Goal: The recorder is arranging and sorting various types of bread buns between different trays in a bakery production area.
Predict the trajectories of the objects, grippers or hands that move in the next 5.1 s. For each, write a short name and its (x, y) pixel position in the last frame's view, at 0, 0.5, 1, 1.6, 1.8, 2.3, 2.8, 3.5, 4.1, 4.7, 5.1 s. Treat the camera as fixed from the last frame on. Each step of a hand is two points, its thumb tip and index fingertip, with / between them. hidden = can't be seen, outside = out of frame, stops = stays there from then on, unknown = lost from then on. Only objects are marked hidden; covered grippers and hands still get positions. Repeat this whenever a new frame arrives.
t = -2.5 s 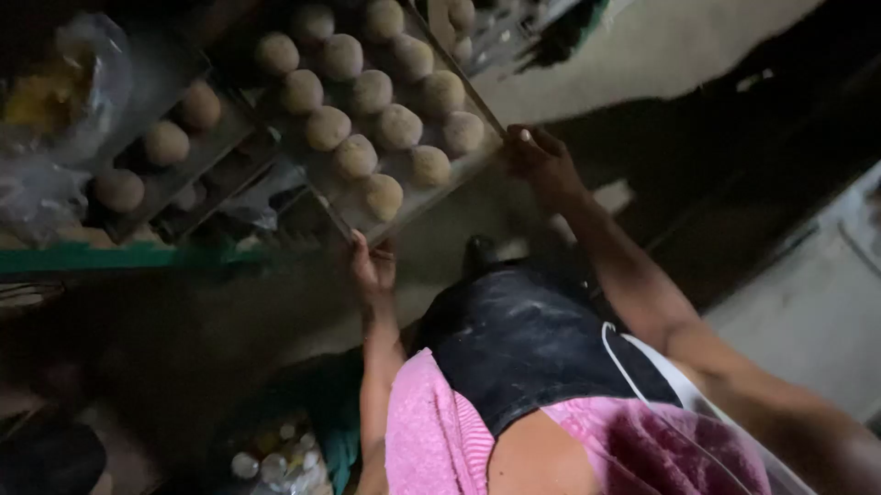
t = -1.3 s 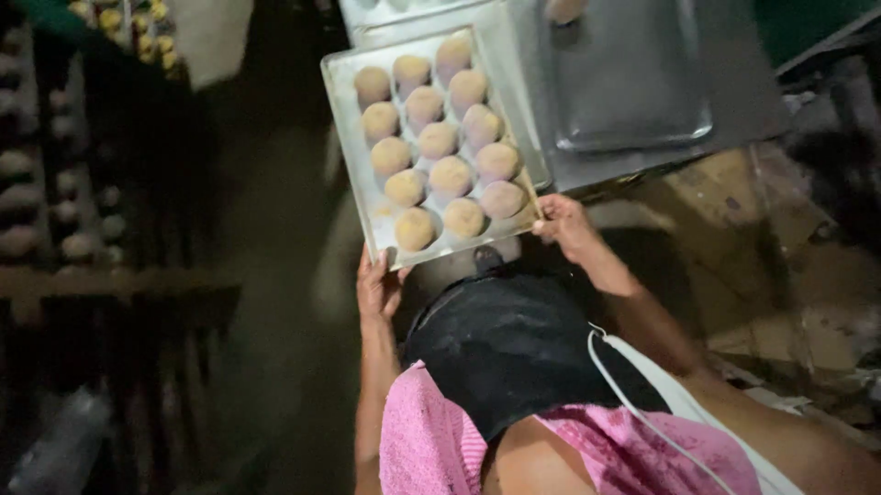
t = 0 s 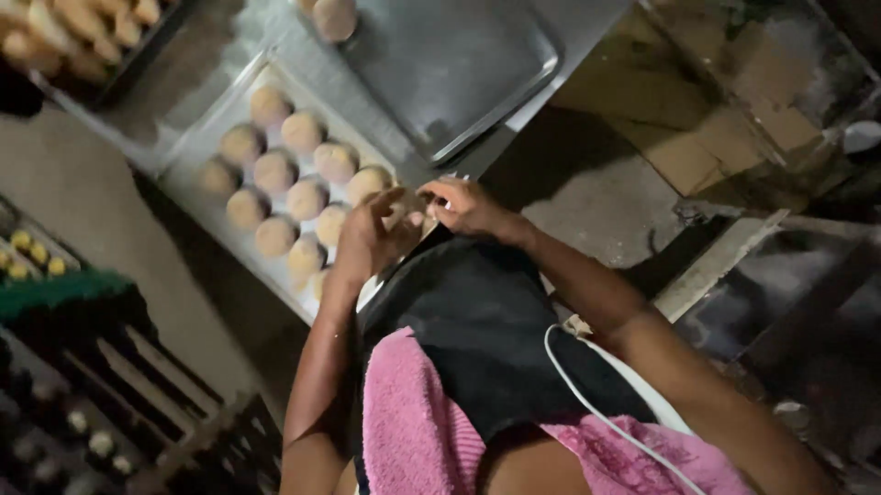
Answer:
crumb-coated purple bun: hidden (382, 222) (364, 205) (382, 213) (384, 218) (359, 58) (360, 44) (368, 40) stops
crumb-coated purple bun: (369, 187) (369, 187) hidden hidden hidden (355, 37) (348, 26) stops
crumb-coated purple bun: hidden (346, 275) (348, 272) (372, 263) (374, 258) (367, 244) (391, 122) (385, 73) (396, 72) stops
crumb-coated purple bun: (356, 253) (356, 253) (356, 253) (349, 243) (346, 239) (339, 229) (372, 100) (371, 53) (381, 55) stops
crumb-coated purple bun: (335, 226) (335, 226) (335, 226) (335, 226) (335, 226) (335, 226) (335, 226) (335, 226) (335, 226) (339, 217) (296, 255)
left hand: (415, 218)/(404, 188) (326, 301)/(307, 294) (338, 292)/(313, 295) (372, 260)/(340, 258) (379, 252)/(351, 257) (372, 237)/(325, 227) (403, 115)/(357, 93) (383, 94)/(344, 68) (322, 238)/(309, 243) (352, 216)/(331, 231) (303, 257)/(289, 264)
right hand: (432, 208)/(422, 192) (382, 226)/(388, 198) (381, 221)/(368, 193) (387, 214)/(368, 189) (393, 222)/(372, 194) (362, 68)/(355, 18) (369, 49)/(362, 1) (395, 67)/(385, 28) (342, 99)/(334, 81) (355, 180)/(327, 158) (327, 169)/(300, 147)

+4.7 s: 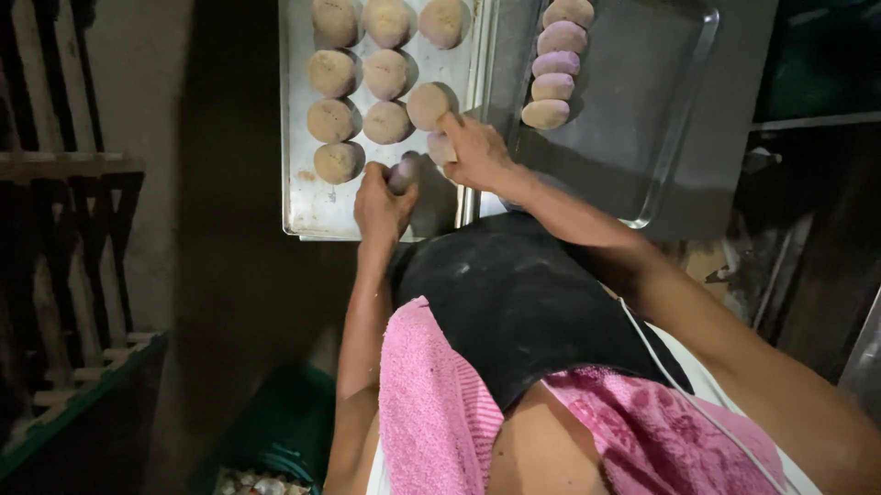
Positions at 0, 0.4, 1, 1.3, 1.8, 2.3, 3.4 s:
crumb-coated purple bun: (403, 173) (336, 160) (361, 176) (415, 175) (546, 187) (539, 190) hidden
crumb-coated purple bun: (337, 162) (342, 164) (349, 166) (406, 159) (554, 169) (549, 171) hidden
crumb-coated purple bun: (442, 147) (433, 113) (483, 162) (547, 148) (561, 152) (561, 152) hidden
crumb-coated purple bun: (429, 104) (451, 116) (491, 137) (561, 127) (589, 147) stops
crumb-coated purple bun: (385, 122) (385, 122) (385, 122) (385, 122) (385, 122) (385, 122) (556, 202)
left hand: (415, 185)/(388, 177) (342, 169)/(323, 158) (373, 185)/(334, 161) (429, 190)/(395, 152) (544, 197)/(552, 153) (465, 167)/(446, 144) (552, 211)/(572, 190)
right hand: (445, 161)/(444, 125) (433, 128)/(431, 88) (483, 171)/(494, 128) (545, 156)/(568, 117) (576, 188)/(597, 166) (551, 198)/(582, 177) (564, 206)/(571, 196)

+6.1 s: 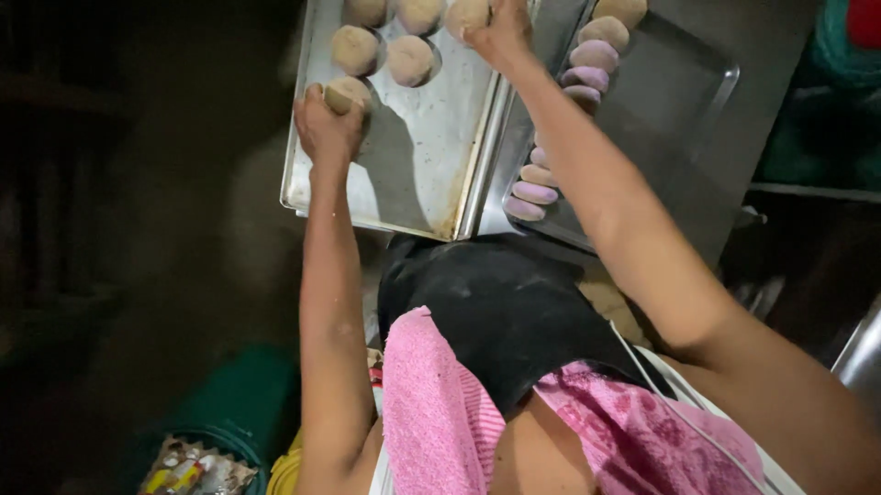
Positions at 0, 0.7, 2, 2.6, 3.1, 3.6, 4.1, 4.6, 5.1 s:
crumb-coated purple bun: (346, 96) (345, 41) (476, 124) (566, 102) (627, 87) (624, 85) (616, 82) stops
crumb-coated purple bun: (355, 49) hidden (468, 101) (569, 82) (638, 69) (626, 61) stops
crumb-coated purple bun: (468, 18) (409, 12) (631, 39) stops
crumb-coated purple bun: (365, 7) (365, 7) (365, 7) (365, 7) (365, 7) (365, 7) outside (409, 31) (612, 111)
crumb-coated purple bun: (410, 60) (410, 60) (410, 60) (410, 60) (410, 60) (410, 60) (396, 79) (383, 97) (578, 134)
left hand: (356, 100)/(325, 86) (350, 51)/(326, 27) (499, 133)/(455, 95) (644, 78)/(665, 51) (633, 97)/(664, 45) (441, 140)/(425, 116) (396, 82)/(378, 36) (397, 120)/(366, 80) (572, 170)/(590, 108)
right hand: (464, 24)/outside (426, 11)/(439, 16) (629, 48)/(637, 47) (682, 75)/(719, 51) (632, 105)/(666, 77) (633, 97)/(665, 76) (344, 6)/outside (409, 47)/(428, 13) (614, 127)/(641, 113)

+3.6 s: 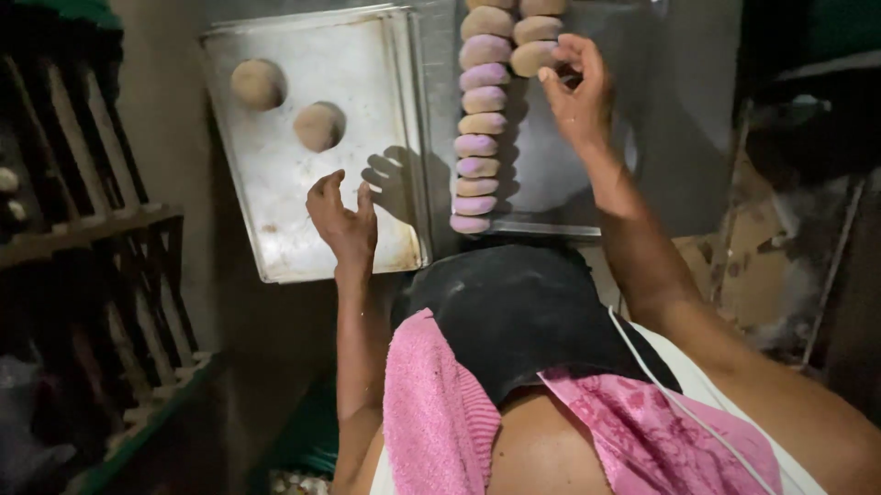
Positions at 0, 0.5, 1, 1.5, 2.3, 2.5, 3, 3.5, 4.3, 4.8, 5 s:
crumb-coated purple bun: (257, 84) (244, 94) (306, 101) (535, 88) (528, 83) (528, 83) (528, 83) (528, 83) hidden hidden hidden
crumb-coated purple bun: (318, 127) (318, 143) (319, 158) (488, 135) (538, 112) (533, 108) (521, 112) (521, 112) hidden hidden hidden
left hand: (365, 186)/(341, 173) (324, 141)/(288, 113) (336, 174)/(296, 151) (493, 172)/(476, 115) (533, 122)/(534, 93) (535, 123)/(530, 93) (434, 229)/(411, 217) (357, 305)/(334, 304) (258, 445)/(242, 446) (182, 460)/(170, 469) (133, 455)/(117, 464)
right hand: (541, 71)/(564, 40) (255, 98)/(239, 59) (309, 117)/(309, 83) (540, 104)/(557, 83) (585, 126)/(597, 100) (552, 119)/(568, 95) (542, 127)/(554, 106) (541, 150)/(551, 133) (243, 341)/(232, 331) (89, 388)/(80, 376) (73, 374)/(71, 358)

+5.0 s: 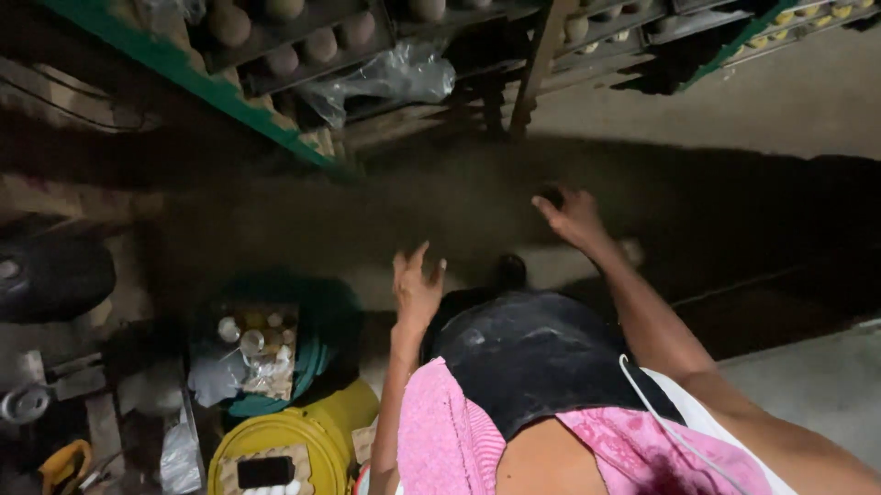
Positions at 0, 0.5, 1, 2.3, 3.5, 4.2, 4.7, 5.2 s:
light aluminum baking tray: hidden hidden hidden (391, 66) (705, 371) (794, 428) stops
crumb-coated purple bun: hidden hidden hidden hidden (615, 399) (615, 399) outside outside
crumb-coated purple bun: hidden hidden hidden (555, 281) (555, 281) (555, 281) (717, 410) (711, 425)
left hand: (441, 262)/(424, 243) (386, 199)/(374, 180) (316, 152)/(310, 142) (293, 92)/(305, 87) (568, 350)/(593, 339) (699, 396)/(690, 371) (727, 418)/(718, 385) (718, 433)/(720, 401)
right hand: (534, 200)/(542, 189) (395, 71)/(398, 27) outside (473, 79)/(482, 67) outside outside outside outside

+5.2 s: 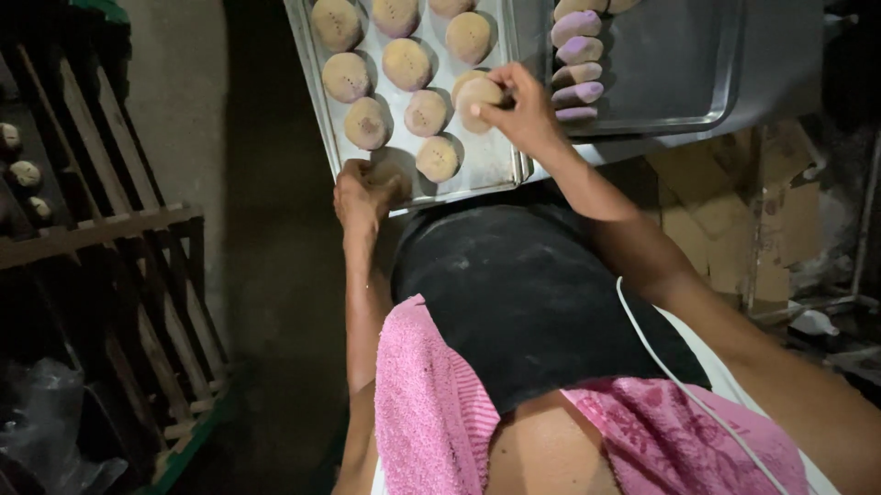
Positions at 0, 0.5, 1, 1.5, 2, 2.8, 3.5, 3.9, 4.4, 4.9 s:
crumb-coated purple bun: (479, 103) (467, 123) (656, 50) (637, 38) (633, 40) (623, 39) stops
crumb-coated purple bun: (468, 85) (465, 109) (640, 46) (585, 29) (596, 25) (632, 11) (632, 11) (632, 11) (632, 11) hidden
crumb-coated purple bun: (387, 180) (367, 118) (395, 138) (401, 137) (445, 120) (546, 100) (637, 82) (633, 86) (635, 87) (643, 78)
crumb-coated purple bun: (368, 122) (368, 122) (368, 122) (368, 122) (438, 104) (684, 41) (648, 53) (642, 56) (643, 59) (649, 54)
crumb-coated purple bun: (438, 158) (438, 158) (438, 158) (438, 158) (438, 158) (438, 158) (442, 157) (450, 107) (471, 120) (665, 121)
left hand: (393, 179)/(364, 166) (375, 136)/(349, 123) (399, 137)/(368, 119) (392, 133)/(390, 127) (444, 119)/(407, 99) (663, 74)/(682, 37) (453, 157)/(406, 154) (459, 117)/(432, 114) (487, 123)/(442, 105) (666, 123)/(679, 81)
right hand: (473, 111)/(489, 83) (465, 130)/(481, 90) (650, 59)/(697, 16) (641, 48)/outside (643, 49)/outside (681, 70)/(699, 30) (634, 95)/(670, 37) (632, 97)/(664, 44) (642, 98)/(674, 41) (651, 88)/(683, 41)

